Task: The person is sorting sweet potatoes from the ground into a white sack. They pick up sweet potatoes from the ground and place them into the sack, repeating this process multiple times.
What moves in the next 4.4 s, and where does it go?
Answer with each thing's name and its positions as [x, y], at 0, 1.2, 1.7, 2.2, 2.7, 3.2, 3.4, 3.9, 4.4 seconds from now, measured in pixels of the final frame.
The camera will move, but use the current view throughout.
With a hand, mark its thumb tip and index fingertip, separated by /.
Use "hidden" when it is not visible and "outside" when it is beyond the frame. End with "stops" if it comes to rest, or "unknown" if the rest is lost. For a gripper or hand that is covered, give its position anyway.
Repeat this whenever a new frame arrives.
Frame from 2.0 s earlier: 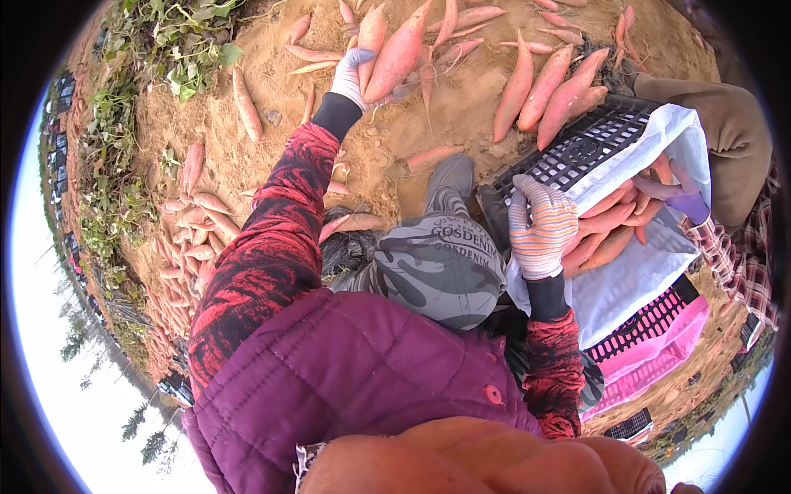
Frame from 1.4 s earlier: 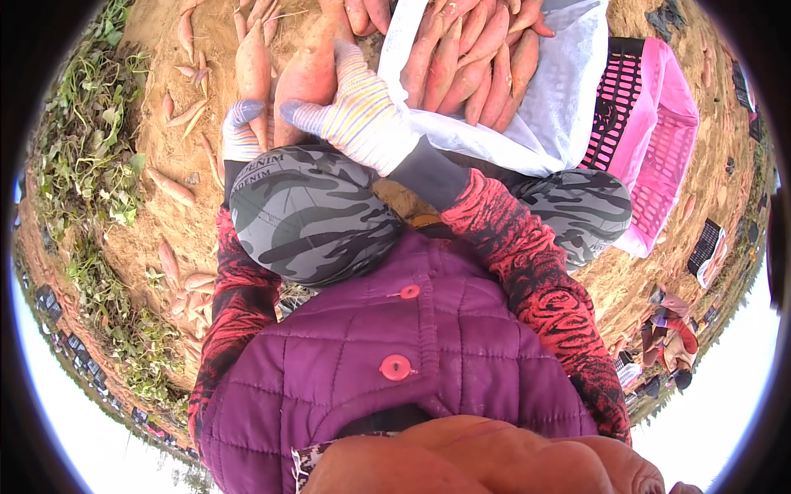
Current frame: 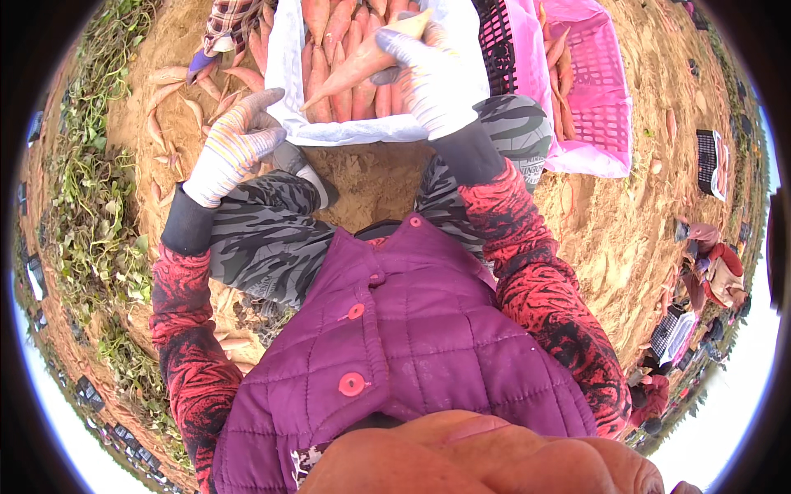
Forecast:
pale tapered sweet potato: hidden [175, 78] [164, 94] [152, 117] [136, 150] [174, 154] [166, 152] [307, 111] [456, 26]
slender pink sweet potato: hidden [162, 98] [161, 109] [159, 123] [158, 144] [186, 120] [204, 137] hidden hidden
left hand: [280, 132]/[279, 96] [158, 128]/[152, 130] [165, 126]/[160, 128] [192, 103]/[178, 98] [115, 156]/[124, 137] [140, 128]/[165, 105] [140, 124]/[148, 114] [272, 104]/[299, 93] [237, 70]/[253, 61]
right hand: [384, 32]/[395, 15] [273, 140]/[259, 137] [278, 142]/[260, 135] [273, 145]/[260, 139] [249, 131]/[238, 122] [200, 143]/[196, 106] [221, 123]/[219, 85] [295, 119]/[322, 58] [464, 23]/outside

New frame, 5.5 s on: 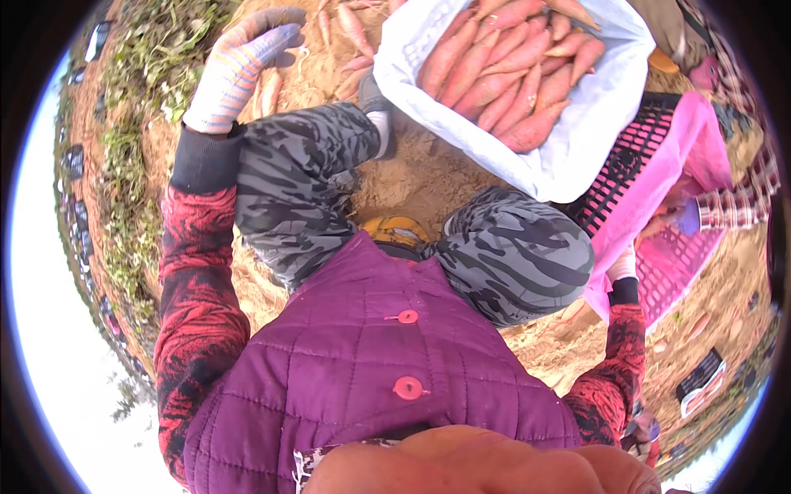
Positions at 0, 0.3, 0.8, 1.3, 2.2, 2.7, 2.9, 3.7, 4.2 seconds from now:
slim pale sweet potato: hidden [300, 172] [300, 172] [333, 153] [260, 124] hidden hidden hidden hidden
small pink sweet potato: hidden hidden hidden hidden [352, 31] [352, 31] [352, 31] [336, 20] hidden
left hand: [287, 30]/[302, 16] [154, 181]/[156, 174] [254, 231]/[256, 229] [328, 159]/[328, 151] [250, 122]/[259, 112] [271, 56]/[273, 44] [324, 47]/[323, 39] [336, 13]/[336, 3] [440, 86]/[462, 67]
right hand: [628, 225]/[613, 216] [670, 217]/[674, 201] [607, 166]/[605, 137] [625, 232]/[635, 205] [622, 201]/[631, 183] [625, 277]/[617, 265] [615, 287]/[620, 278] [460, 128]/[464, 119] [598, 301]/[622, 274]

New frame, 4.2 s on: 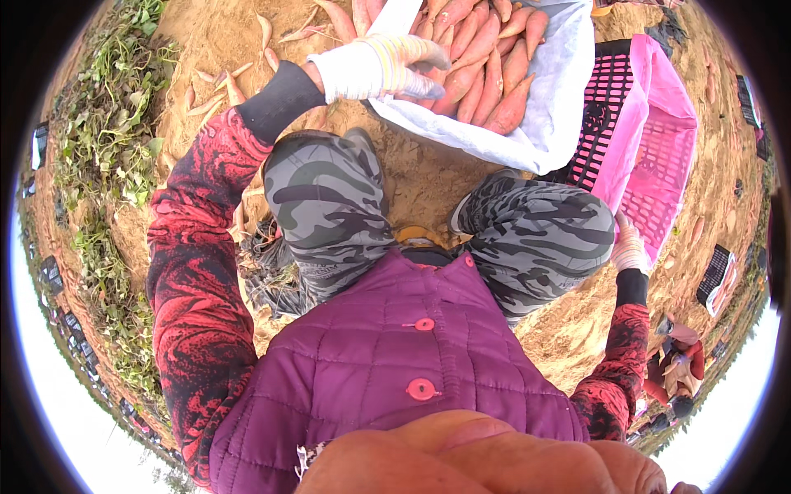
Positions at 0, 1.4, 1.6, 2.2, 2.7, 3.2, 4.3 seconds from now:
black crate with white sack liner: [488, 72] [450, 56] [435, 64] [446, 79] [448, 82] [446, 99] [531, 237]
black crate with pink liner: [637, 142] [675, 170] [669, 200] [667, 200] [665, 203] [652, 217] [680, 322]
left hand: [427, 96]/[437, 72] [412, 162]/[423, 153] [415, 159]/[416, 150] [424, 135]/[416, 131] [430, 131]/[423, 126] [432, 129]/[435, 123] [455, 223]/[435, 204]
right hand: [604, 241]/[617, 211] [596, 256]/[592, 245] [598, 252]/[591, 239] [598, 243]/[594, 231] [601, 241]/[598, 231] [605, 236]/[604, 228] [616, 306]/[614, 289]

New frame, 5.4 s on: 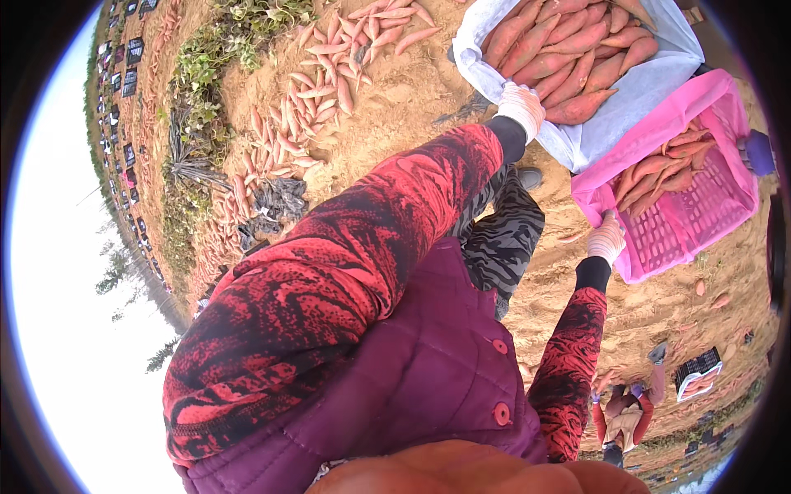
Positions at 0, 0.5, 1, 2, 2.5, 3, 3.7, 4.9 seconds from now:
black crate with white sack liner: [575, 62] [519, 107] [407, 151] [356, 156] [376, 145] stops
black crate with pink liner: [667, 175] [600, 246] [519, 247] [421, 231] [417, 230] [416, 222] stops
yellow stool: [613, 165] [613, 165] [613, 165] [613, 165] [304, 241] [312, 223] hidden hidden
large orange sweet potato: hidden hidden hidden hidden hidden hidden [273, 195] [324, 170]
plump pink sweet potato: hidden hidden hidden hidden hidden hidden [269, 189] [324, 159]
left hand: [535, 110]/[533, 104] [448, 149]/[451, 147] [379, 174]/[385, 171] [343, 169]/[347, 165] [319, 258]/[323, 253] [323, 231]/[321, 224] [268, 173]/[274, 170] [325, 174]/[326, 159]
right hand: [602, 228]/[611, 213] [530, 269]/[538, 257] [459, 261]/[468, 254] [401, 233]/[409, 228] [399, 231]/[408, 225] [400, 240]/[410, 230] [428, 230]/[436, 221] [380, 250]/[387, 242]

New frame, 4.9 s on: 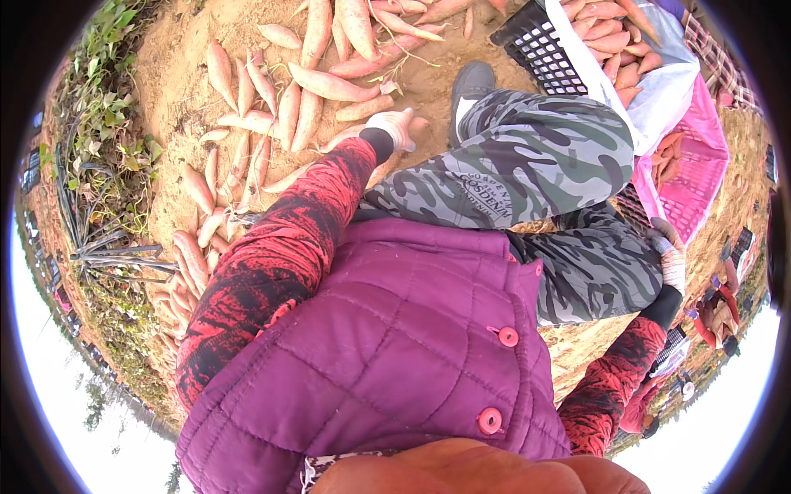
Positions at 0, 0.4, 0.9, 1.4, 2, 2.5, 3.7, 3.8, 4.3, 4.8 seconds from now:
large orange sweet potato: [398, 146] [403, 23] [747, 130] [707, 324] hidden hidden hidden hidden hidden hidden
plump pink sweet potato: [398, 120] [355, 65] [683, 67] [651, 50] [708, 215] [720, 164] hidden hidden hidden hidden
long pale sweet potato: hidden hidden hidden hidden hidden hidden hidden hidden outside [561, 8]
left hand: [412, 147]/[405, 119] outside unknown
right hand: [654, 238]/[653, 221] [653, 234]/[652, 216] [681, 124]/[713, 109] [716, 303]/[709, 289] [713, 215]/[700, 184] [706, 162]/[714, 145] [634, 123]/[628, 98] [636, 120]/[634, 96] [620, 58]/[617, 34] [571, 11]/[564, 1]

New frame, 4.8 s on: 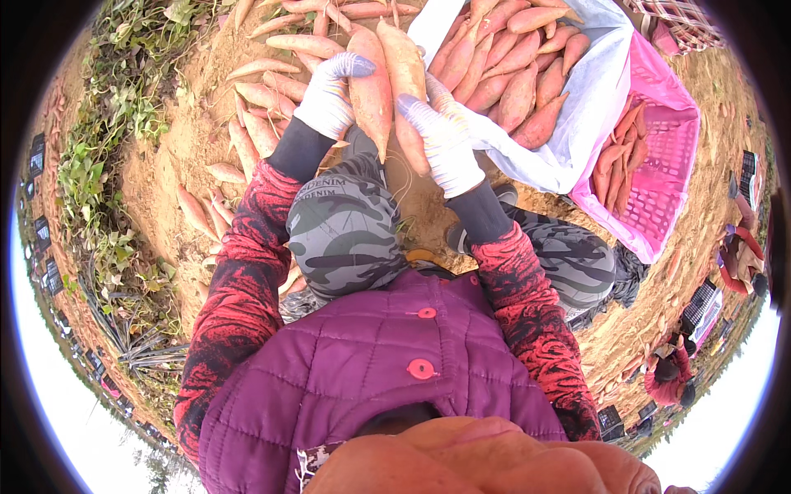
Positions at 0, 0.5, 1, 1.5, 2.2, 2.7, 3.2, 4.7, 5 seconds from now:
pointed pink sweet potato: [370, 86] [537, 33] hidden hidden hidden hidden hidden hidden hidden
long pale sweet potato: [407, 89] [548, 107] [564, 104] [444, 145] hidden hidden hidden hidden hidden
big thick sweet potato: hidden hidden hidden [255, 150] [241, 157] [239, 146] [340, 93] [445, 36] hidden
left hand: [363, 53]/[380, 23] [546, 41]/[553, 27] [476, 111]/[474, 103] [411, 100]/[437, 77] [253, 152]/[235, 153] [260, 141]/[272, 120] [374, 113]/[391, 115] [222, 280]/[213, 283] [228, 222]/[217, 225]
right hand: [411, 93]/[416, 67] [573, 123]/[543, 113] [583, 128]/[553, 106] [455, 112]/[435, 111] [482, 98]/[480, 91] [480, 97]/[478, 88] [404, 62]/[405, 44] [443, 51]/[475, 20] [449, 64]/[463, 38]

